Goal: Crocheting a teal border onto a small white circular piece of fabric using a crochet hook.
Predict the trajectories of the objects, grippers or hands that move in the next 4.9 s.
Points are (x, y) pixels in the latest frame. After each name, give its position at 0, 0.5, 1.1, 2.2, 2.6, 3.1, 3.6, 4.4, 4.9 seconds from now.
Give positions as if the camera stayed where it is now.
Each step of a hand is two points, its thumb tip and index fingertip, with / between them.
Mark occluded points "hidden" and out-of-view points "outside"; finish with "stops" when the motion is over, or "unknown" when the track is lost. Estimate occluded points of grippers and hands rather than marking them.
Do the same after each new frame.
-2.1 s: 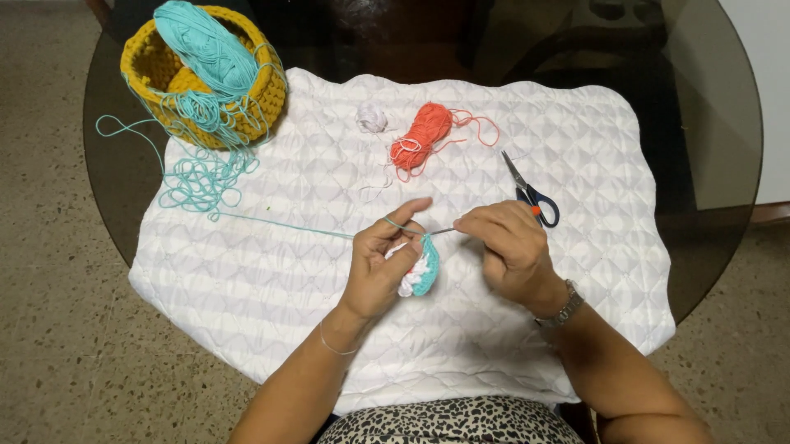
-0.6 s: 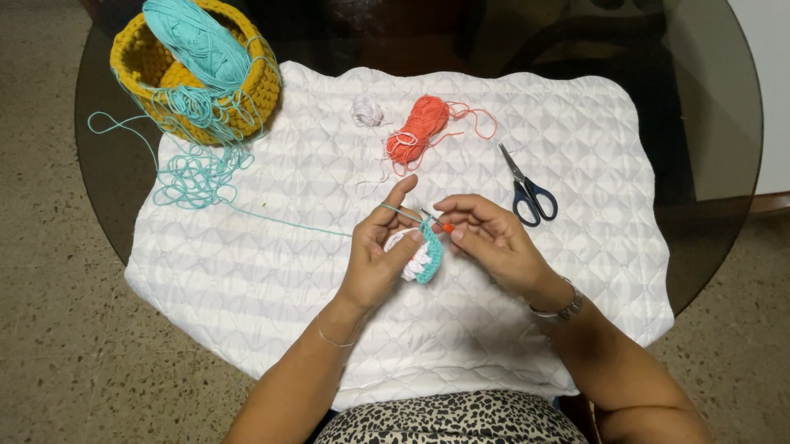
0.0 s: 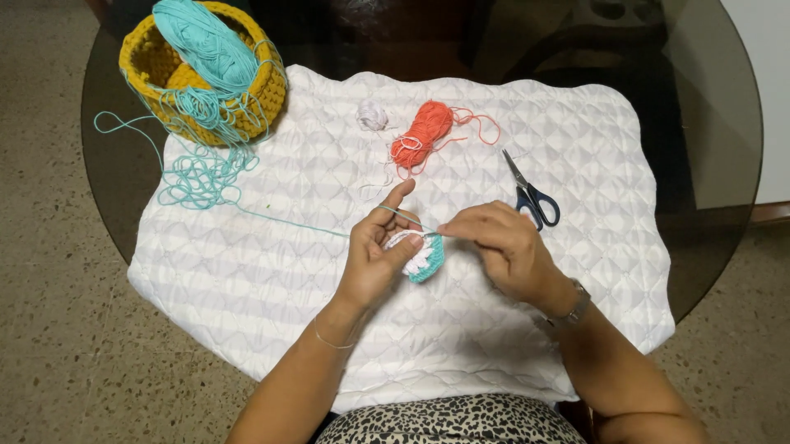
white crochet piece with teal border: (418, 257) (429, 254) (426, 260) (428, 264) (411, 268) (424, 264) (436, 257) (428, 263) (427, 268)
crochet hook with orange handle: (475, 232) (455, 245) (467, 239) (462, 235) (479, 232) (485, 223) (454, 246) (452, 244) (469, 235)
left hand: (422, 235)/(408, 177) (434, 239)/(409, 178) (431, 240)/(431, 198) (434, 245)/(414, 184) (421, 252)/(443, 217) (430, 244)/(420, 182) (439, 242)/(408, 182) (434, 242)/(410, 183) (433, 246)/(409, 185)
right hand: (469, 228)/(440, 229) (449, 245)/(438, 225) (453, 232)/(420, 228) (448, 237)/(441, 225) (468, 233)/(455, 232) (481, 226)/(444, 235) (454, 251)/(442, 230) (448, 248)/(434, 228) (458, 233)/(444, 227)

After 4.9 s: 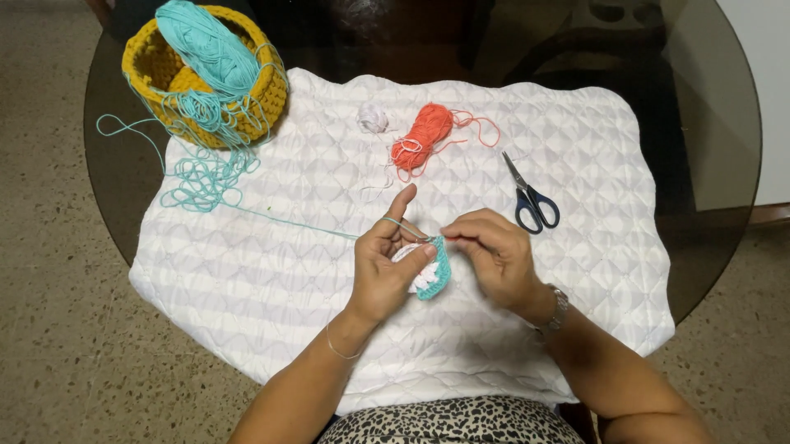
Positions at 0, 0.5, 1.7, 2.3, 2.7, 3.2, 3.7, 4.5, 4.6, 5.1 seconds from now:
crochet hook with orange handle: (469, 238) (458, 250) (459, 251) (463, 249) (459, 238) (471, 245) (463, 247) (468, 243) (470, 237) (478, 227)
left hand: (433, 249)/(409, 188) (435, 257)/(434, 201) (430, 250)/(408, 180) (425, 242)/(417, 190) (433, 247)/(426, 195) (436, 254)/(423, 194) (429, 246)/(420, 189) (434, 259)/(424, 190) (432, 254)/(428, 194) (426, 243)/(404, 179)
right hand: (458, 236)/(444, 230) (447, 252)/(431, 239) (440, 261)/(439, 226) (451, 269)/(446, 224) (448, 243)/(436, 227) (448, 248)/(440, 221) (441, 265)/(445, 217) (449, 239)/(435, 239) (450, 234)/(439, 228) (470, 229)/(439, 228)

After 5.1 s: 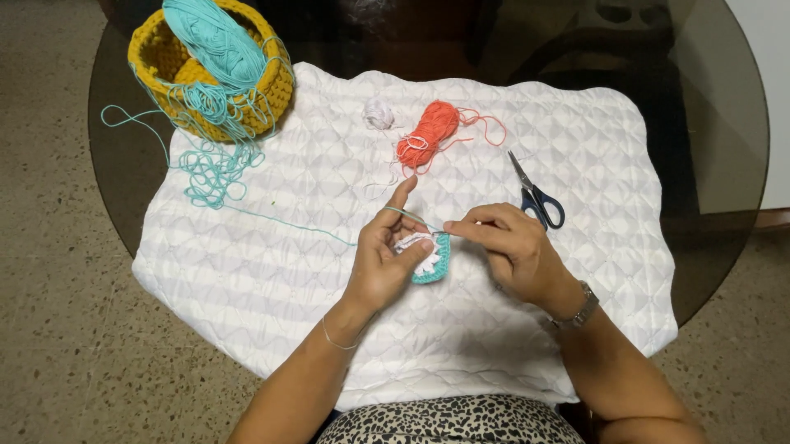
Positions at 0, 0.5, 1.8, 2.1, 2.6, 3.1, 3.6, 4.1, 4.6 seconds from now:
white crochet piece with teal border: (427, 258) (430, 252) (415, 262) (423, 268) (416, 270) (430, 264) (438, 254) (420, 256) (427, 258)
crochet hook with orange handle: (484, 226) (479, 228) (489, 221) (464, 243) (487, 224) (458, 247) (493, 222) (483, 228) (454, 244)
left hand: (432, 241)/(411, 176) (426, 238)/(401, 183) (427, 239)/(405, 182) (434, 247)/(432, 193) (422, 248)/(418, 190) (431, 243)/(408, 173) (438, 246)/(421, 196) (418, 235)/(405, 180) (431, 238)/(420, 186)
right hand: (476, 228)/(445, 226) (459, 234)/(434, 225) (488, 223)/(450, 223) (448, 243)/(434, 235) (485, 226)/(454, 229) (451, 248)/(440, 221) (471, 235)/(443, 227) (477, 230)/(440, 232) (441, 246)/(429, 225)

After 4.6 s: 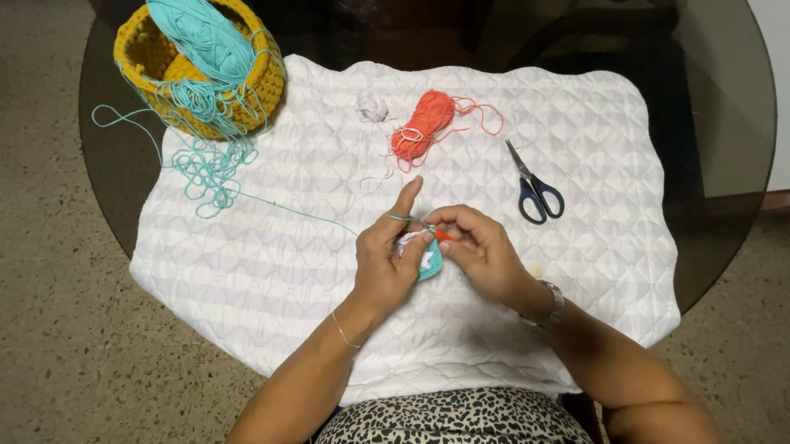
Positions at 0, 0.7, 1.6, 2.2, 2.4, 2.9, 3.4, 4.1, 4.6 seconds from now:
white crochet piece with teal border: (423, 255) (413, 262) (427, 274) (420, 260) (433, 257) (419, 254) (424, 262) (421, 266) (412, 272)
crochet hook with orange handle: (452, 241) (464, 236) (465, 242) (495, 221) (474, 228) (475, 227) (448, 241) (458, 239) (482, 221)
left hand: (428, 235)/(415, 182) (424, 240)/(418, 191) (431, 250)/(439, 198) (426, 240)/(420, 189) (433, 240)/(412, 193) (418, 233)/(412, 185) (428, 238)/(420, 190) (428, 246)/(423, 187) (416, 249)/(420, 190)
right hand: (438, 243)/(426, 222) (450, 236)/(436, 231) (451, 243)/(439, 238) (472, 231)/(438, 229) (471, 229)/(435, 230) (480, 222)/(436, 230) (447, 246)/(431, 226) (448, 240)/(429, 232) (491, 226)/(451, 224)

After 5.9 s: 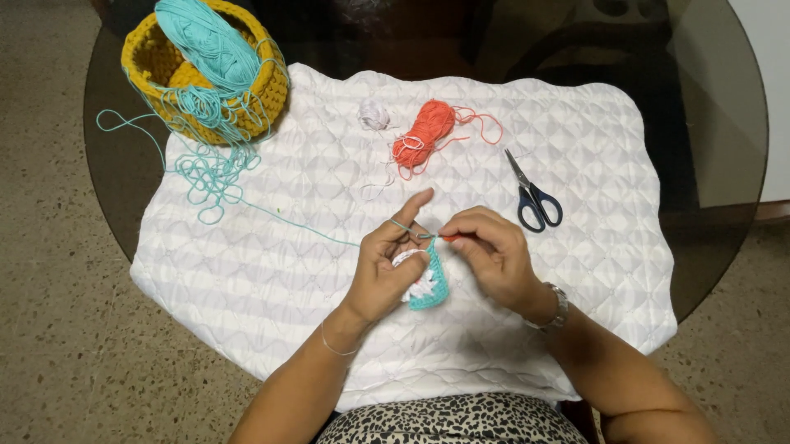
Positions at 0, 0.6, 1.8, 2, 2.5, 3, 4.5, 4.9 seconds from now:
white crochet piece with teal border: (423, 280) (433, 272) (419, 255) (416, 260) (419, 261) (425, 265) (415, 282) (410, 286)
crochet hook with orange handle: (465, 239) (454, 248) (484, 227) (474, 234) (472, 239) (447, 249) (466, 250) (476, 241)
left hand: (424, 255)/(425, 190) (431, 254)/(422, 189) (420, 238)/(412, 187) (423, 243)/(430, 200) (425, 243)/(430, 204) (433, 241)/(429, 194) (430, 259)/(441, 209) (426, 264)/(427, 192)
right hand: (452, 236)/(441, 230) (450, 248)/(434, 223) (473, 229)/(439, 231) (479, 231)/(440, 233) (469, 241)/(437, 233) (447, 251)/(434, 233) (453, 251)/(441, 244) (457, 241)/(445, 241)

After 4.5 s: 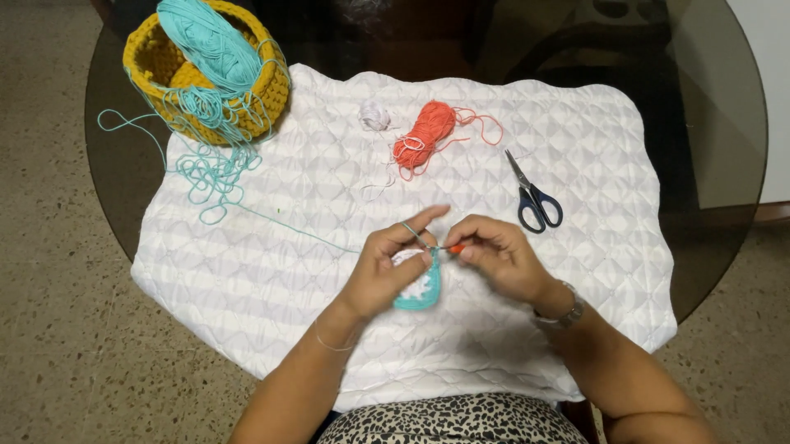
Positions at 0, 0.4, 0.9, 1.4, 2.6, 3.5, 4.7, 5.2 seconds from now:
white crochet piece with teal border: (416, 281) (411, 285) (410, 289) (420, 267) (419, 263) (418, 271) (410, 275) (432, 262)
crochet hook with orange handle: (467, 249) (477, 240) (480, 247) (480, 234) (468, 242) (489, 218) (490, 221) (456, 243)
left hand: (431, 258)/(441, 208) (427, 263)/(428, 191) (427, 268)/(448, 220) (431, 251)/(425, 193) (430, 242)/(430, 205) (430, 247)/(417, 191) (425, 253)/(438, 208) (437, 248)/(419, 186)
right hand: (454, 250)/(442, 243) (458, 240)/(445, 240) (467, 250)/(456, 253) (462, 239)/(442, 230) (460, 237)/(434, 229) (493, 222)/(454, 227) (499, 231)/(460, 232) (453, 245)/(441, 220)

